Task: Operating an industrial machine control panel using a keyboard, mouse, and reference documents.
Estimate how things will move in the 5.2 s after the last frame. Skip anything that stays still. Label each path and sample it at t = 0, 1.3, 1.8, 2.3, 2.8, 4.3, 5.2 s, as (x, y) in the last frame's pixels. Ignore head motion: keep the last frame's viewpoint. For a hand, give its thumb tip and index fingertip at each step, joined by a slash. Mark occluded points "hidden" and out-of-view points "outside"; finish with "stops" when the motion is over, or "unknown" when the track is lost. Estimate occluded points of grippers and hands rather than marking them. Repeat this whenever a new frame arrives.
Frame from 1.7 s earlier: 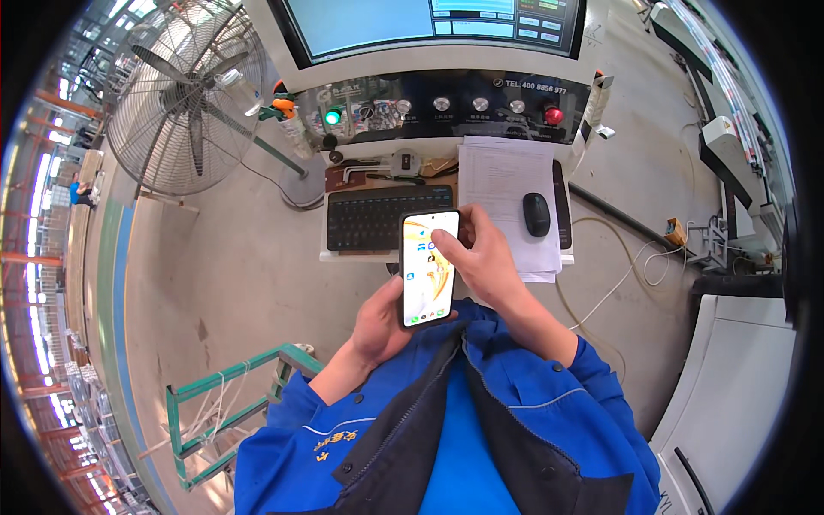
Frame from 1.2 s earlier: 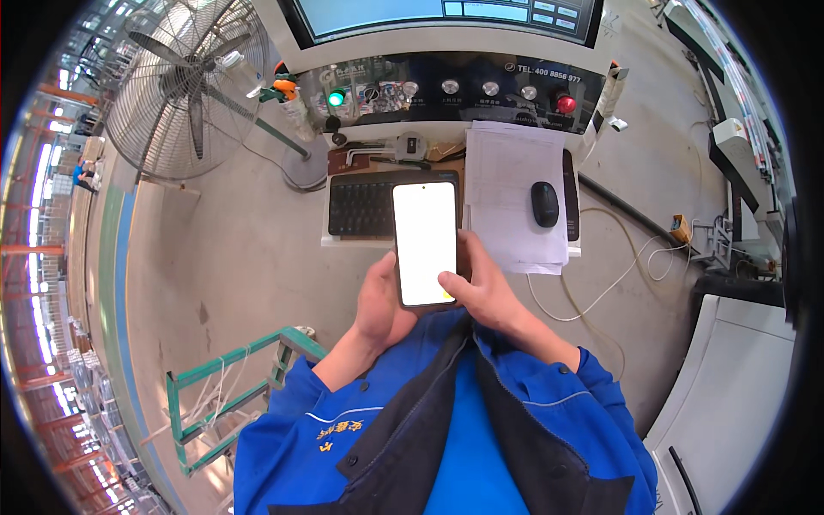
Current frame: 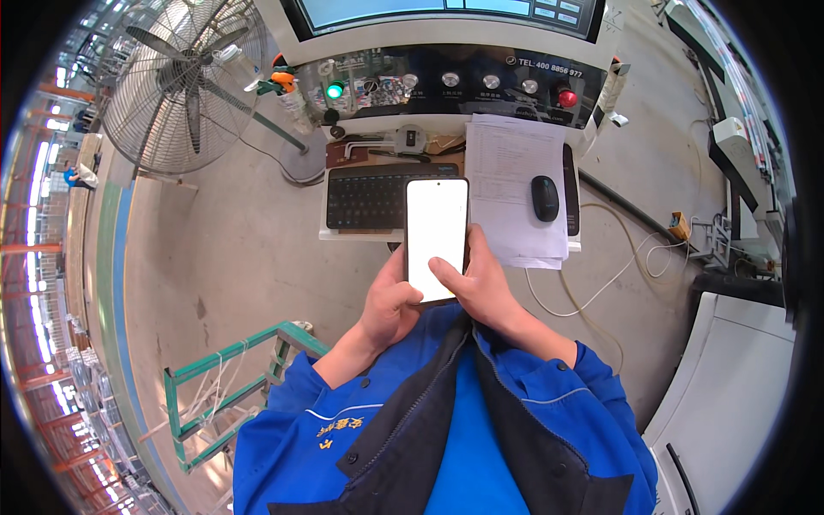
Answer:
black smartphone: (436, 239) (427, 243) (453, 245) (453, 241) (439, 241) (352, 295) (359, 351)
left hand: (416, 294)/(430, 235) (407, 292)/(425, 239) (429, 280)/(448, 245) (428, 275)/(447, 238) (417, 286)/(437, 236) (343, 294)/(357, 281) (368, 357)/(370, 338)
right hand: (434, 262)/(450, 231) (445, 266)/(444, 236) (460, 266)/(464, 249) (456, 265)/(466, 243) (435, 281)/(457, 232) (527, 203)/(547, 178) (399, 235)/(406, 212)

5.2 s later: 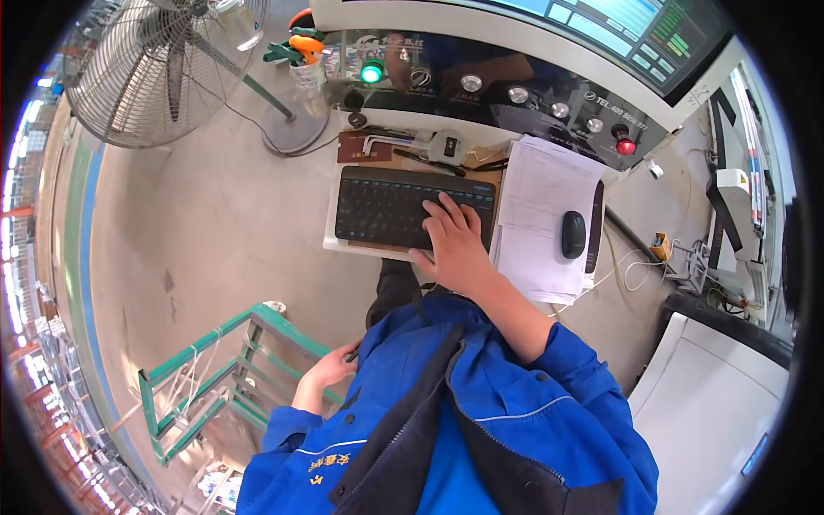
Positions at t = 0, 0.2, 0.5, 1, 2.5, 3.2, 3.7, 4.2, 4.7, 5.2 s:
left hand: (361, 365)/(362, 343) (371, 349)/(371, 326) (371, 345)/(370, 322) (368, 342)/(371, 322) (337, 225)/(324, 202) (358, 214)/(347, 195) (358, 214)/(348, 196) (357, 214)/(348, 197) (349, 211)/(343, 194) (350, 209)/(344, 194)
right hand: (417, 254)/(430, 230) (406, 253)/(418, 227) (405, 250)/(418, 227) (427, 244)/(440, 221) (551, 246)/(564, 222) (552, 249)/(563, 226) (551, 249)/(564, 225) (553, 250)/(565, 226) (555, 249)/(571, 224) unknown

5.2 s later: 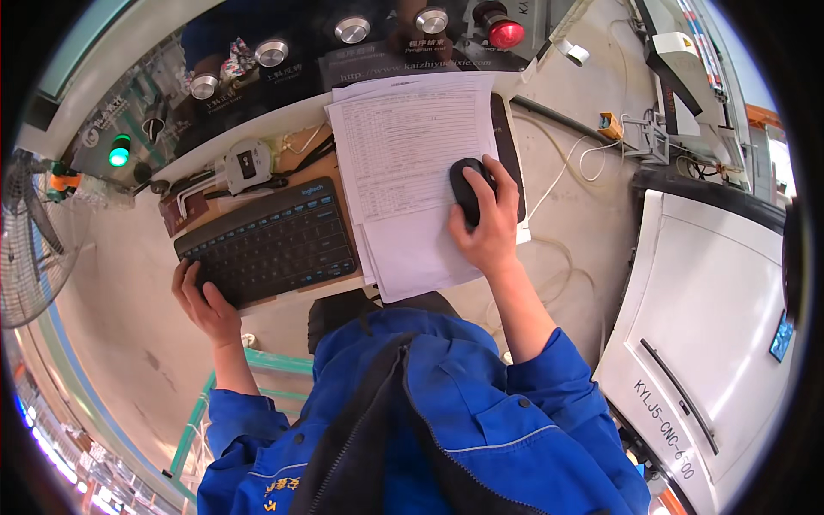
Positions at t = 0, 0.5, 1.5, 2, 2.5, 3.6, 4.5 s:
left hand: (203, 280)/(195, 262) (204, 280)/(200, 261) (263, 281)/(249, 261) (279, 270)/(259, 244) (291, 267)/(271, 236) (290, 276)/(270, 254) (287, 268)/(260, 240)

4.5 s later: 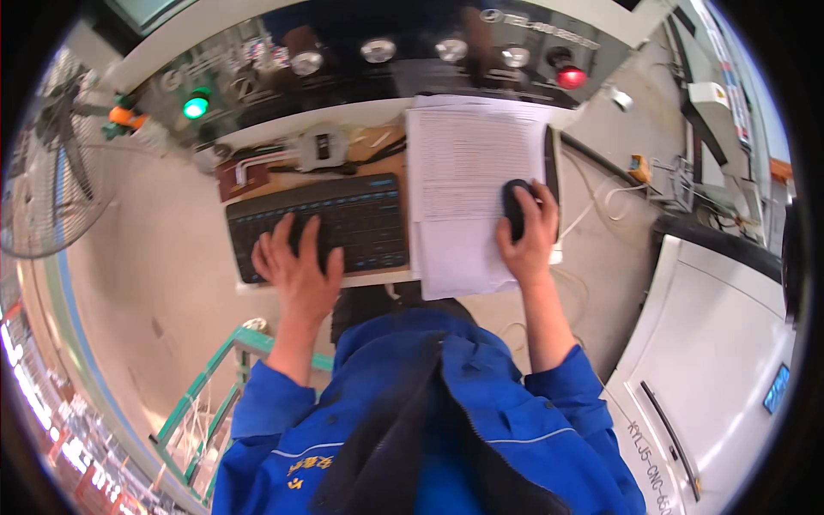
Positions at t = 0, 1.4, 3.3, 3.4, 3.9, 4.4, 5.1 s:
left hand: (335, 253)/(314, 221) (303, 261)/(276, 233) unknown

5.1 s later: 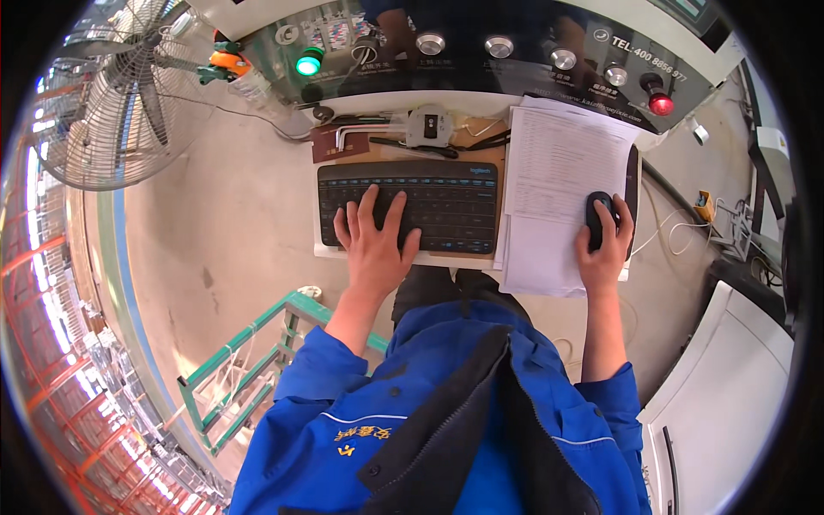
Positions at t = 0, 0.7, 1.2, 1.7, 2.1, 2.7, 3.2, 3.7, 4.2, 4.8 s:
left hand: (415, 232)/(401, 197) (426, 228)/(420, 195) (395, 236)/(377, 201) (392, 237)/(370, 204) (387, 235)/(364, 202) (364, 227)/(340, 197) (365, 229)/(340, 198) (377, 236)/(347, 203) (373, 228)/(337, 191) (403, 229)/(384, 194)

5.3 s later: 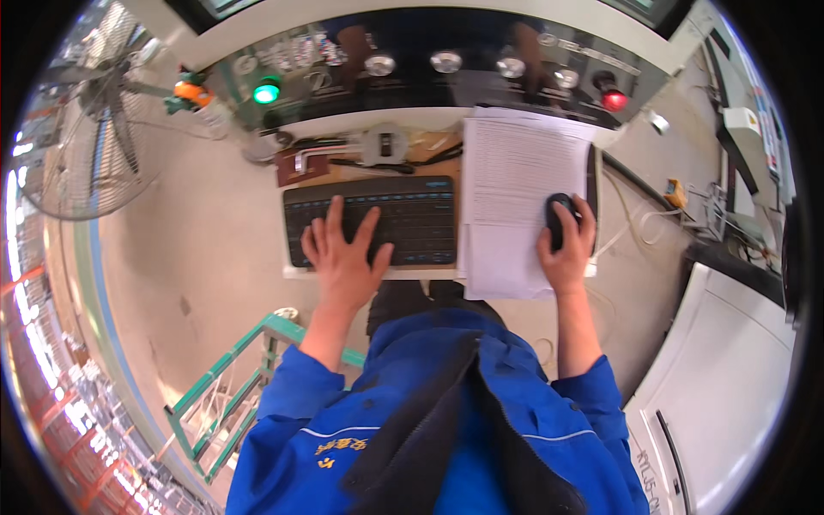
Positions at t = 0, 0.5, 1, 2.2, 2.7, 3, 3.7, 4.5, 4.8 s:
left hand: (383, 247)/(371, 213) (350, 254)/(334, 220) (355, 255)/(336, 222) (391, 250)/(377, 214) (414, 247)/(406, 210) (423, 243)/(417, 206) (427, 242)/(421, 207) (400, 267)/(381, 228) (397, 250)/(377, 210)

